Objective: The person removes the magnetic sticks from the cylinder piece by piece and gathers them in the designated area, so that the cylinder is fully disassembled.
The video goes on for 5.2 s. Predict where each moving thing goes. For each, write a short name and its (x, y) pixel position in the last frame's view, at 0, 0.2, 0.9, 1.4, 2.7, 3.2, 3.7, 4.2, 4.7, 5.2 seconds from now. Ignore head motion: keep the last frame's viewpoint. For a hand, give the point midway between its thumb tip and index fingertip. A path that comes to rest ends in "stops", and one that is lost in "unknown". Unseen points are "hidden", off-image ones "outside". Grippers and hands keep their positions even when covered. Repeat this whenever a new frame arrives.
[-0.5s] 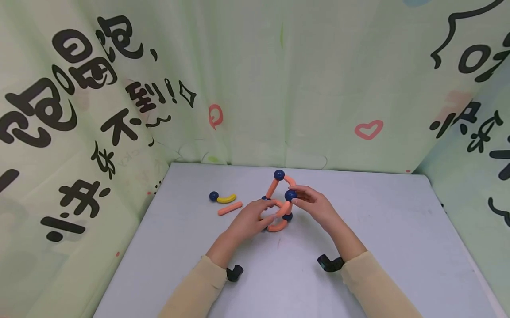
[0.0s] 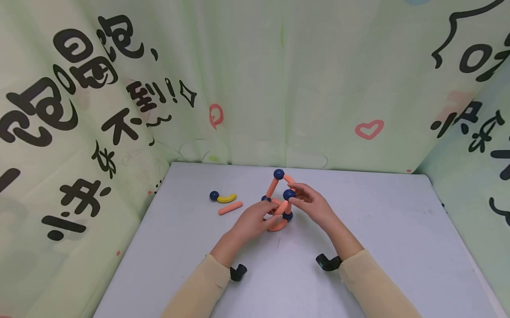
curved pink magnetic stick: (281, 208) (280, 207) (276, 206) (259, 202) (226, 203) stops
left hand: (289, 213) (286, 212) (284, 208) (268, 203) (235, 201) (238, 196) (267, 173) (283, 168) (284, 171) (283, 173)

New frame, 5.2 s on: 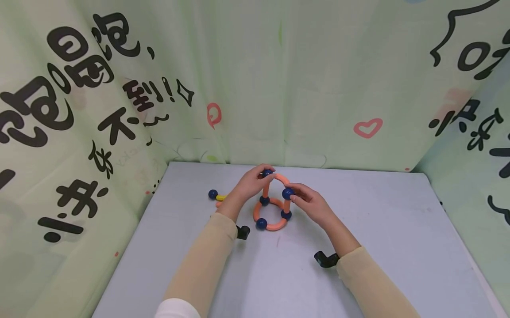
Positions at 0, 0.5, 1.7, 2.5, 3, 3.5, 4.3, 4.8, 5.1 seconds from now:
dark blue magnetic ball: (288, 193) (288, 194) (289, 193) (289, 192) (289, 191) (289, 190) (312, 187) (335, 194) (340, 200)
right hand: (293, 190) (292, 190) (293, 190) (293, 189) (293, 187) (294, 185) (314, 185) (338, 191) (343, 196)

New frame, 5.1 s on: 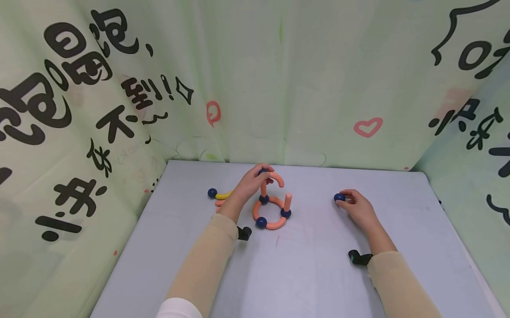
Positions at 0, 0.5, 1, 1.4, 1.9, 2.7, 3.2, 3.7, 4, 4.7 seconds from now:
straight pink magnetic stick: (288, 202) (288, 202) (288, 202) (288, 202) (288, 202) (288, 203) (288, 201) (290, 197) (305, 191) (350, 195)
right hand: (343, 195) (344, 197) (345, 194) (342, 184) (304, 197) (289, 203) (289, 204) (293, 200) (306, 193) (355, 190)

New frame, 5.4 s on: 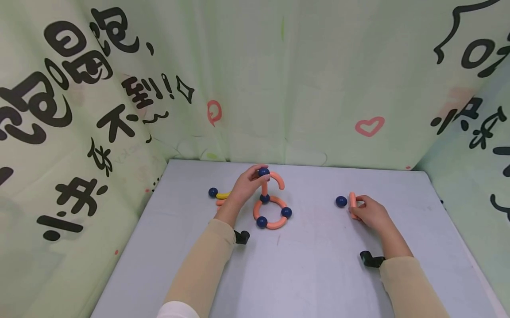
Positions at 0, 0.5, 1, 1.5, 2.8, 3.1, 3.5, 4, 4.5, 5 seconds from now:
curved pink magnetic stick: (279, 178) (279, 178) (279, 178) (279, 179) (301, 184) (315, 196) (321, 209) stops
right hand: (358, 204) (356, 197) (314, 179) (288, 175) (302, 178) (316, 191) (324, 203) (325, 204) (312, 188) (285, 173)

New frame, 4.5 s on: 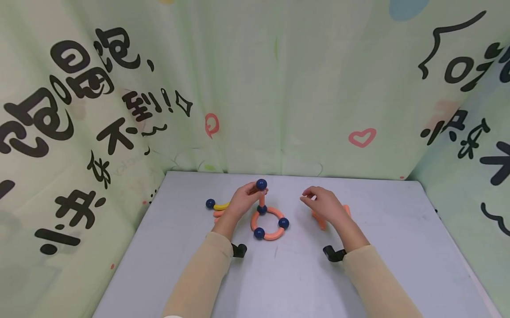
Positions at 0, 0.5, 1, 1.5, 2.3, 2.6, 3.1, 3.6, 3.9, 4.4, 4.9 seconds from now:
dark blue magnetic ball: (261, 185) (261, 185) (261, 185) (261, 185) (262, 184) (263, 183) (274, 181) (309, 192) (313, 203) stops
left hand: (272, 188) (272, 189) (273, 189) (272, 195) (271, 201) stops
right hand: (308, 197) (281, 182) (270, 182) (267, 183) (268, 183) (267, 182) (278, 180) (313, 190) (318, 201) (319, 203) (313, 196)

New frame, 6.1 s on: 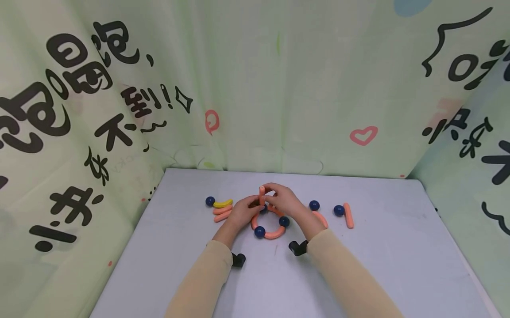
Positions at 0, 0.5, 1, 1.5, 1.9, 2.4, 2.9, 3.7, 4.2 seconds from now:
straight pink magnetic stick: (262, 195) (263, 196) (273, 191) (305, 191) (337, 198) (359, 216) stops
right hand: (268, 191) (269, 193) (279, 188) (311, 187) (343, 191) (363, 206) (362, 208) (351, 202) (307, 213)

